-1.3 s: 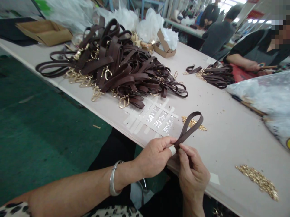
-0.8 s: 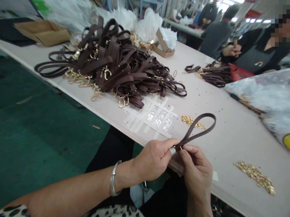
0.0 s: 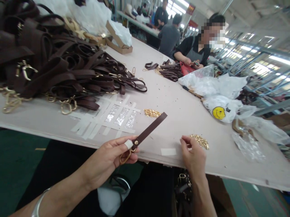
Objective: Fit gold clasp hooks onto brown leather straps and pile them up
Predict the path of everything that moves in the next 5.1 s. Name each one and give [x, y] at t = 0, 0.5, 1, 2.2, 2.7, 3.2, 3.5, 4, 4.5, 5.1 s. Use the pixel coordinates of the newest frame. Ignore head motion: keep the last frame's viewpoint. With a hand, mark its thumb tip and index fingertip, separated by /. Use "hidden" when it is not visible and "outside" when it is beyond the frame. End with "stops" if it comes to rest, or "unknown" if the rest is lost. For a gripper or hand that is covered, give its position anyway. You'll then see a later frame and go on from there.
brown leather loop strap with gold clasp: [147, 131] [144, 137] [148, 135] [156, 140] hidden hidden hidden hidden hidden hidden
brown leather loop strap with gold clasp: hidden hidden hidden hidden hidden [39, 79] [8, 60] [56, 105] [124, 116] [138, 124]
left hand: [135, 144]/[139, 138] [134, 152]/[137, 140] [128, 145]/[136, 142] [138, 161]/[144, 156] [32, 104]/[27, 91] [35, 97]/[32, 93] [30, 95]/[23, 87] [55, 120]/[74, 113] [126, 144]/[129, 138] [124, 153]/[137, 145]
right hand: [182, 141]/[182, 137] [189, 140]/[188, 136] [172, 146]/[176, 140] [144, 153]/[155, 144] unknown

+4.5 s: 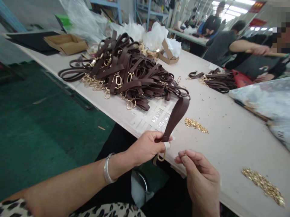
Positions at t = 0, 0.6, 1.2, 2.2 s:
brown leather loop strap with gold clasp: [174, 121] [186, 132] [194, 141] [186, 140]
left hand: [173, 147]/[174, 142] [169, 155]/[182, 152] [169, 159]/[181, 155] [171, 147]/[174, 142]
right hand: [183, 157]/[185, 153] [175, 156]/[173, 153] [177, 158]/[180, 159] [241, 179]/[232, 169]

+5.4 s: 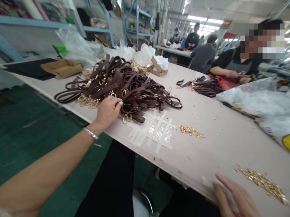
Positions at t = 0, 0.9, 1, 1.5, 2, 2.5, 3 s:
brown leather loop strap with gold clasp: [118, 86] [158, 130] [161, 133] [163, 138] [169, 137] [193, 155] [184, 156]
left hand: [120, 103]/[122, 103] [157, 136]/[158, 133] [161, 139]/[162, 136] [162, 143]/[171, 148] [166, 150]/[174, 152] [176, 157]/[182, 150] [176, 173]/[173, 170]
right hand: [215, 186]/[217, 174] [174, 155]/[176, 151] [173, 157]/[175, 153] [167, 166]/[166, 162] [162, 164]/[162, 162] [170, 163]/[177, 153] [215, 167]/[213, 159]

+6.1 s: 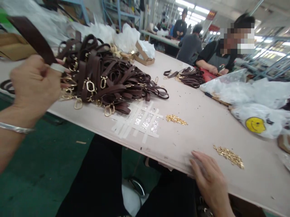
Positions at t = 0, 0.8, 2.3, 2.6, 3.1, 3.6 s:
brown leather loop strap with gold clasp: [37, 42] [139, 121] [159, 133] [167, 138] [170, 142] [168, 141]
left hand: [76, 72]/[70, 64] [141, 145]/[145, 143] [150, 153]/[154, 146] [151, 152]/[155, 143] [160, 161]/[159, 154] [155, 160]/[159, 156]
right hand: [193, 164]/[192, 154] [170, 130]/[172, 127] [218, 148]/[215, 145] [220, 148]/[217, 144] [165, 160]/[167, 155] [161, 160]/[161, 158]

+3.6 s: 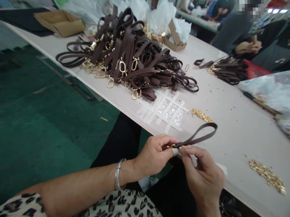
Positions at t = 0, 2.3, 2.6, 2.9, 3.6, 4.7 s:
brown leather loop strap with gold clasp: hidden [125, 43] [126, 44] [134, 63] [168, 109] [155, 141]
left hand: [178, 152]/[183, 148] [124, 58]/[120, 54] [125, 57]/[119, 53] [130, 82]/[130, 78] [163, 130]/[159, 124] [154, 177]/[152, 163]
right hand: [185, 153]/[186, 151] [218, 150]/[216, 141] [198, 115]/[195, 108] [195, 122]/[190, 117] [206, 146]/[203, 141] [191, 129]/[194, 117]

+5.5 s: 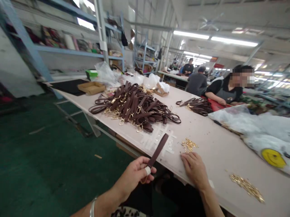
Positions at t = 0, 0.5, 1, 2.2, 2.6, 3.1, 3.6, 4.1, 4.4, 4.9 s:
brown leather loop strap with gold clasp: [157, 151] [166, 146] [178, 147] [184, 155] [173, 144] [172, 148] [174, 147] [175, 146] [174, 147] [177, 145]
left hand: [155, 169]/[153, 165] [163, 161]/[163, 156] [170, 157]/[173, 153] [169, 164]/[176, 162] [163, 153]/[164, 152] [167, 157]/[165, 153] [167, 158]/[166, 153] [165, 160]/[168, 157] stops
right hand: [185, 159]/[182, 158] [187, 157]/[186, 159] [176, 162]/[176, 160] [173, 162]/[178, 165] [191, 154]/[191, 154] [191, 153]/[190, 152] [170, 159]/[170, 157] [170, 160]/[171, 160] [170, 161]/[172, 160] [170, 159]/[172, 156]

